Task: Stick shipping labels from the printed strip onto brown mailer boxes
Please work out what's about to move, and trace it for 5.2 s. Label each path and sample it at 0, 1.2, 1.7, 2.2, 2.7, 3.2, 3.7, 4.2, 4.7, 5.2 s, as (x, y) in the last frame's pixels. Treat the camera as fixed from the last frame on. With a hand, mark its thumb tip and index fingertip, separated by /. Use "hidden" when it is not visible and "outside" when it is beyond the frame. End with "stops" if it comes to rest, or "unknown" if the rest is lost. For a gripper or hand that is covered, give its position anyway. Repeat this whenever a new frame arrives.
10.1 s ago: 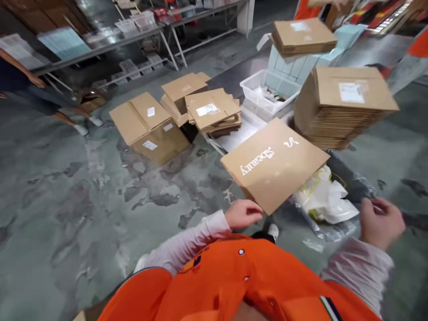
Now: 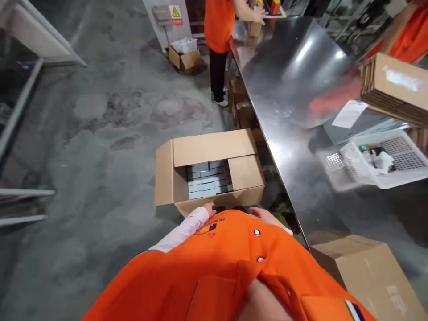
open carton of light blue boxes: (211, 174) hidden (172, 139) stops

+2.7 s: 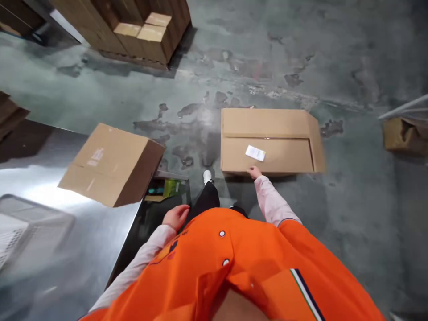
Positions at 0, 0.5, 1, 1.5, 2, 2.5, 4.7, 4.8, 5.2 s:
white shipping label strip: (255, 153) (244, 127) (233, 99) (227, 67) (275, 79) (305, 94) (268, 136) (264, 136) (220, 152)
left hand: (187, 210)/(189, 208) (137, 109)/(139, 115) (168, 57)/(170, 67) (226, 22)/(227, 28) (288, 31)/(291, 38) (337, 40)/(334, 50) (304, 131)/(296, 139) (301, 140)/(293, 149) (266, 183)/(257, 190)

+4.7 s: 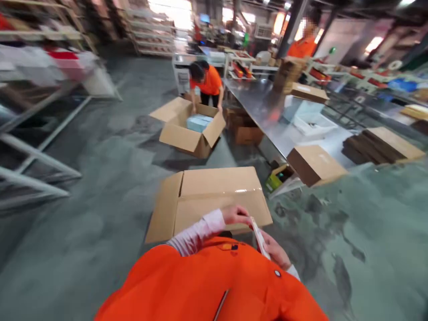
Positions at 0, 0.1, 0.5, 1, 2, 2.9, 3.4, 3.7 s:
white shipping label strip: (259, 238) (263, 236) (282, 185) (307, 184) (394, 191) (342, 154) (348, 157) (327, 159)
left hand: (252, 224)/(248, 223) (253, 205)/(248, 206) (252, 170)/(249, 171) (310, 178)/(302, 176) (353, 135)/(351, 134) (339, 150)/(333, 151) (347, 155)/(341, 159) (326, 158)/(325, 159)
right hand: (261, 247)/(250, 232) (267, 243)/(255, 232) (278, 186)/(280, 182) (301, 184)/(308, 188) (396, 189)/(390, 191) (332, 127)/(330, 126) unknown

